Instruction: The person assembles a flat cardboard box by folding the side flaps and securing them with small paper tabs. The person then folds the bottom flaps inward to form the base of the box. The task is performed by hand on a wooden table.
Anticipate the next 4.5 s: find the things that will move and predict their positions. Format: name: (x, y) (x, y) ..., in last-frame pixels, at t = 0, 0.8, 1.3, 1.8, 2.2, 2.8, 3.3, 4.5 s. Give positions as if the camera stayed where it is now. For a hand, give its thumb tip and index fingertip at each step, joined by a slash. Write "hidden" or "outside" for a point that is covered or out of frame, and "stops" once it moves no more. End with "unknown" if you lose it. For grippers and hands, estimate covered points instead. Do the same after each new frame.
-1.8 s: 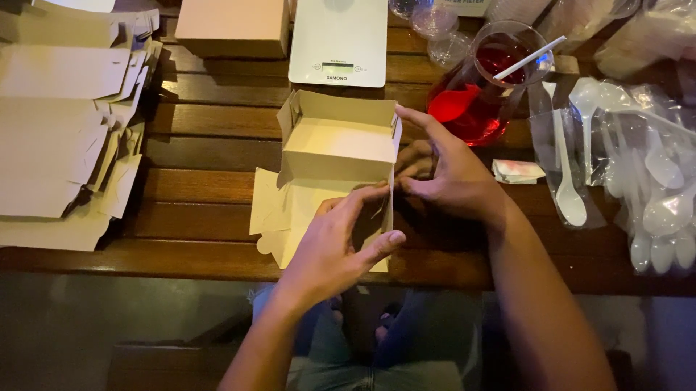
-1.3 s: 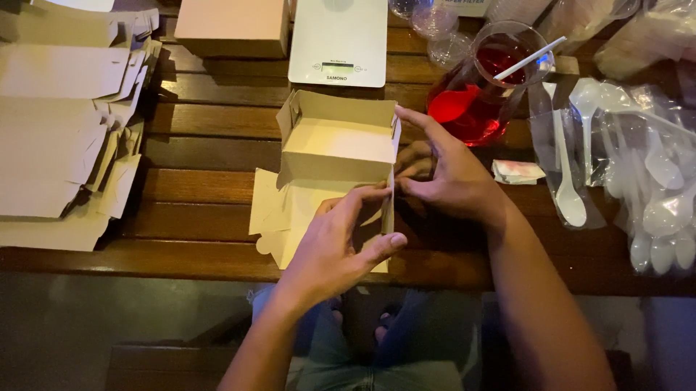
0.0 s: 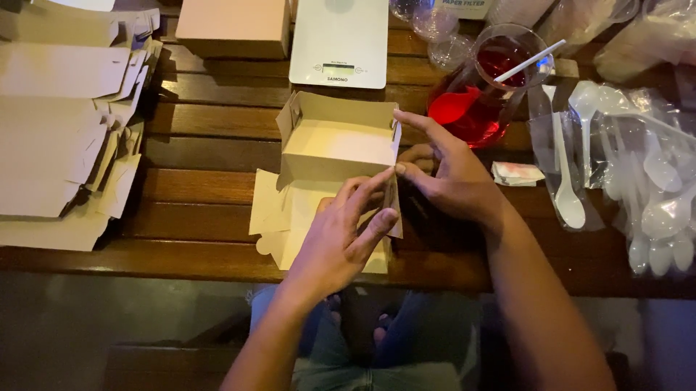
left hand: (395, 211)/(396, 170) (395, 215)/(392, 165) (396, 217)/(379, 169) (398, 220)/(380, 162) (390, 211)/(375, 163) (309, 292)/(352, 248) (246, 182)/(235, 155) (264, 162)/(247, 128)
right hand: (397, 169)/(392, 115) (395, 168)/(393, 115) (396, 175)/(393, 113) (397, 173)/(392, 113) (399, 169)/(397, 105) (428, 142)/(433, 84) (450, 136)/(455, 99) (269, 259)/(267, 236)

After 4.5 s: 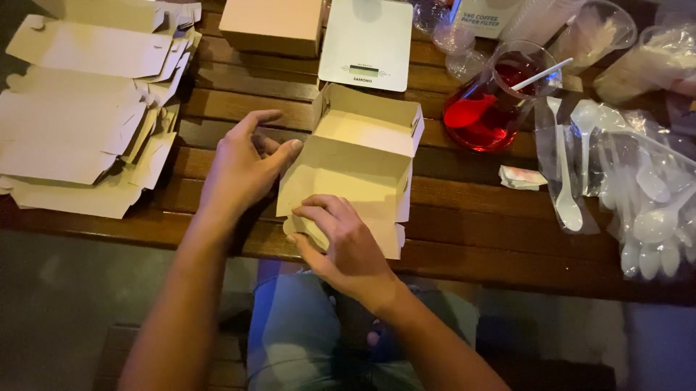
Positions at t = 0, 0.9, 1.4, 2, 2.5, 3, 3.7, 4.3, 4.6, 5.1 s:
left hand: (295, 147)/(281, 116) (292, 151)/(302, 135) (310, 159)/(307, 148) (311, 163)/(311, 136) (313, 171)/(309, 138) (316, 170)/(308, 138) (307, 170)/(312, 141) (307, 169)/(304, 138) (295, 159)/(292, 128) (302, 157)/(288, 127)
right hand: (294, 237)/(293, 215) (294, 230)/(309, 192) (300, 210)/(319, 175) (326, 207)/(321, 168) (336, 206)/(330, 162) (337, 209)/(328, 167) (335, 210)/(325, 168) (324, 198)/(312, 160) (314, 202)/(308, 162) (317, 200)/(307, 162)

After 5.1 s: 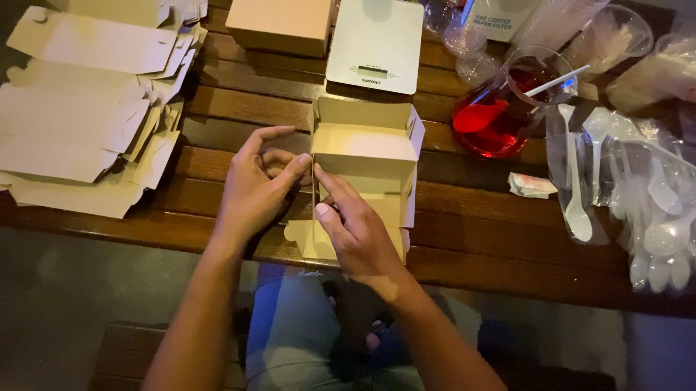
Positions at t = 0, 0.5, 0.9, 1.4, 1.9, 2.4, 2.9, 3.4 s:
left hand: (307, 159)/(293, 128) (318, 162)/(286, 98) (309, 160)/(289, 87) (311, 159)/(282, 84) (311, 177)/(288, 90) (306, 175)/(295, 90) (310, 175)/(288, 90) (294, 204)/(281, 158)
right hand: (322, 204)/(313, 165) (338, 210)/(327, 180) (335, 209)/(322, 182) (330, 208)/(319, 182) (339, 210)/(329, 182) (336, 206)/(327, 182) (335, 212)/(322, 185) (389, 276)/(386, 273)

